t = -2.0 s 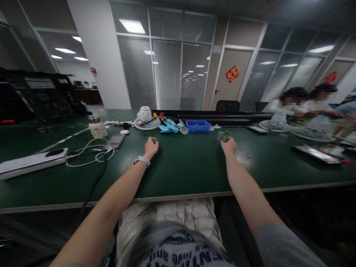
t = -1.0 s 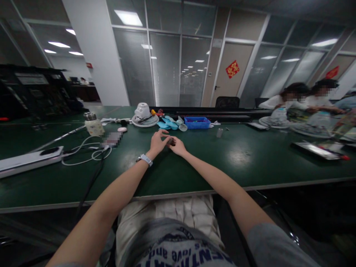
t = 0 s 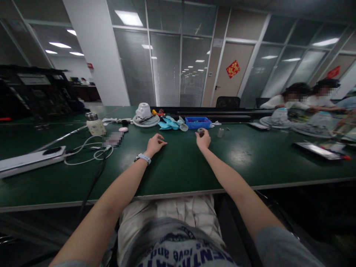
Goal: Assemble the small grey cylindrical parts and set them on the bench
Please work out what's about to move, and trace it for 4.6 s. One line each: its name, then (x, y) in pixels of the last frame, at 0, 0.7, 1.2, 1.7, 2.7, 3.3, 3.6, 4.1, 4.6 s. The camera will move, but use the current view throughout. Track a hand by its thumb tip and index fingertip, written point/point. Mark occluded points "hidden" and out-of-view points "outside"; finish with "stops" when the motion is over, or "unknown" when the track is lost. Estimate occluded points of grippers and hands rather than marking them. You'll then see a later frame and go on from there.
small grey metal cylinder: (201, 133) (230, 140) (230, 140) (230, 140) hidden (230, 136) (221, 132) (175, 140) (174, 141)
tiny dark metal pin: (166, 144) (164, 145) (162, 145) (197, 128) hidden hidden hidden hidden hidden
left hand: (167, 143)/(163, 139) (157, 136)/(157, 136) (155, 138)/(156, 137) (156, 138)/(157, 137) (156, 138)/(157, 137) (157, 138)/(157, 137) (158, 139)/(158, 138) (172, 137)/(170, 134) (173, 137)/(171, 131)
right hand: (197, 134)/(201, 130) (212, 130)/(219, 120) (163, 149)/(160, 146) (199, 130)/(198, 127) (232, 135)/(234, 133) (227, 137)/(235, 133) (215, 133)/(223, 127) (170, 143)/(172, 133) (171, 144)/(172, 131)

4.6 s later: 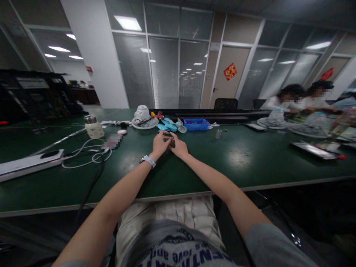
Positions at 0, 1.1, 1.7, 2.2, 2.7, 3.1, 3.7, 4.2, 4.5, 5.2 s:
small grey metal cylinder: (172, 143) (214, 132) (224, 140) (224, 140) hidden hidden hidden (223, 136) (223, 136) (174, 144)
tiny dark metal pin: hidden (167, 146) (165, 147) (163, 147) (222, 129) (224, 132) (224, 132) hidden hidden hidden
left hand: (171, 139)/(169, 133) (167, 146)/(160, 138) (152, 141)/(155, 137) (154, 144)/(158, 144) (156, 144)/(159, 145) (156, 144)/(160, 145) (157, 144)/(160, 145) (158, 144)/(161, 146) (159, 144)/(162, 146) (170, 139)/(166, 131)
right hand: (169, 145)/(170, 132) (212, 135)/(218, 127) (198, 134)/(201, 126) (165, 148)/(162, 147) (223, 131)/(222, 127) (225, 134)/(224, 131) (226, 134)/(224, 131) (221, 138)/(226, 133) (217, 138)/(222, 135) (168, 147)/(168, 140)

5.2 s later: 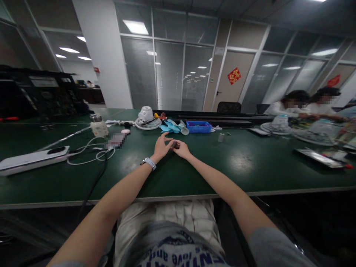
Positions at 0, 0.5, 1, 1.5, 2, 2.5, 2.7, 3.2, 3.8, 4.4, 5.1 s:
small grey metal cylinder: (176, 145) (175, 144) (188, 139) (205, 141) (223, 143) (223, 143) (223, 143) hidden hidden (224, 138) (178, 141)
tiny dark metal pin: hidden hidden (171, 148) (171, 148) (171, 147) (171, 146) (200, 132) (222, 132) (222, 133) hidden hidden
left hand: (173, 141)/(169, 132) (173, 138)/(167, 131) (171, 148)/(168, 142) (171, 148)/(168, 143) (162, 138)/(162, 140) (163, 138)/(163, 141) (163, 139)/(163, 141) (164, 139)/(163, 141) (164, 140)/(163, 141) (164, 140)/(163, 141) (172, 140)/(169, 137)
right hand: (170, 148)/(170, 141) (170, 147)/(176, 145) (183, 139)/(188, 139) (220, 142)/(226, 141) (181, 141)/(179, 136) (177, 147)/(170, 146) (204, 136)/(199, 132) (225, 136)/(222, 131) (225, 136)/(222, 132) (220, 139)/(225, 134) (174, 145)/(176, 137)

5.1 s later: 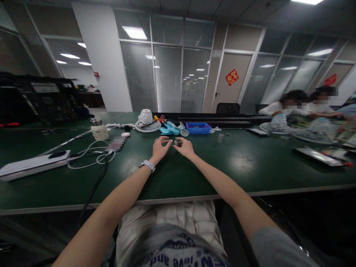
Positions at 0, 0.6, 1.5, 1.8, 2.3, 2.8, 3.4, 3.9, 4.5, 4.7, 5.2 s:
small grey metal cylinder: (177, 142) (174, 149) (210, 136) (216, 139) (227, 145) (227, 145) hidden hidden (228, 140) (227, 140) (175, 146)
tiny dark metal pin: hidden hidden (169, 150) (169, 150) (171, 148) (173, 146) (225, 134) (227, 136) hidden hidden hidden
left hand: (172, 141)/(169, 139) (172, 143)/(172, 139) (168, 149)/(167, 145) (169, 148)/(166, 144) (161, 141)/(160, 142) (162, 142)/(161, 143) (163, 142)/(162, 143) (163, 143)/(162, 143) (163, 143)/(162, 144) (163, 143)/(162, 144) (173, 143)/(172, 142)
right hand: (174, 146)/(176, 138) (170, 152)/(171, 140) (207, 139)/(212, 132) (225, 144)/(233, 140) (172, 152)/(168, 146) (180, 146)/(174, 145) (229, 138)/(225, 134) (230, 139)/(226, 135) (225, 142)/(230, 137) (223, 143)/(228, 138) (171, 150)/(171, 139)

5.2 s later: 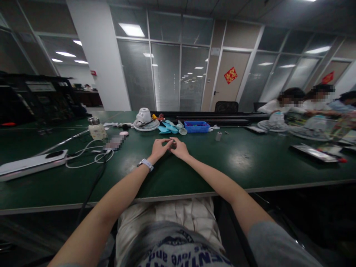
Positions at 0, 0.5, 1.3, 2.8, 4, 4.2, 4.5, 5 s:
small grey metal cylinder: (174, 145) (173, 146) (215, 135) hidden (218, 137) (190, 139) (173, 147) (173, 148)
tiny dark metal pin: hidden hidden (169, 148) (223, 133) hidden hidden hidden hidden
left hand: (171, 142)/(171, 141) (171, 141)/(171, 141) (168, 147)/(167, 147) (161, 142)/(161, 143) (163, 143)/(162, 144) (168, 141)/(166, 143) (173, 144)/(173, 141) (171, 141)/(171, 141)
right hand: (169, 148)/(170, 138) (169, 150)/(169, 139) (212, 138)/(218, 131) (227, 135)/(223, 132) (213, 140)/(218, 136) (185, 142)/(189, 135) (169, 152)/(170, 140) (168, 152)/(171, 142)

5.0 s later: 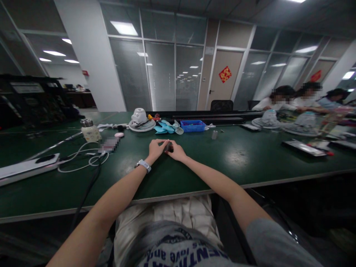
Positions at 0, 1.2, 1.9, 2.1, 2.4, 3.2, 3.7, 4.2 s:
small grey metal cylinder: (169, 148) hidden (222, 140) (222, 140) (222, 140) hidden hidden hidden
tiny dark metal pin: hidden (165, 148) (164, 149) (163, 149) (166, 147) (222, 133) stops
left hand: (168, 141)/(167, 141) (165, 147)/(163, 148) (162, 144)/(161, 144) (162, 144)/(162, 144) (162, 144)/(162, 144) (167, 147)/(167, 146) stops
right hand: (165, 152)/(167, 141) (220, 140)/(226, 139) (170, 149)/(168, 143) (163, 153)/(160, 149) (170, 149)/(165, 148) (225, 137)/(222, 133) stops

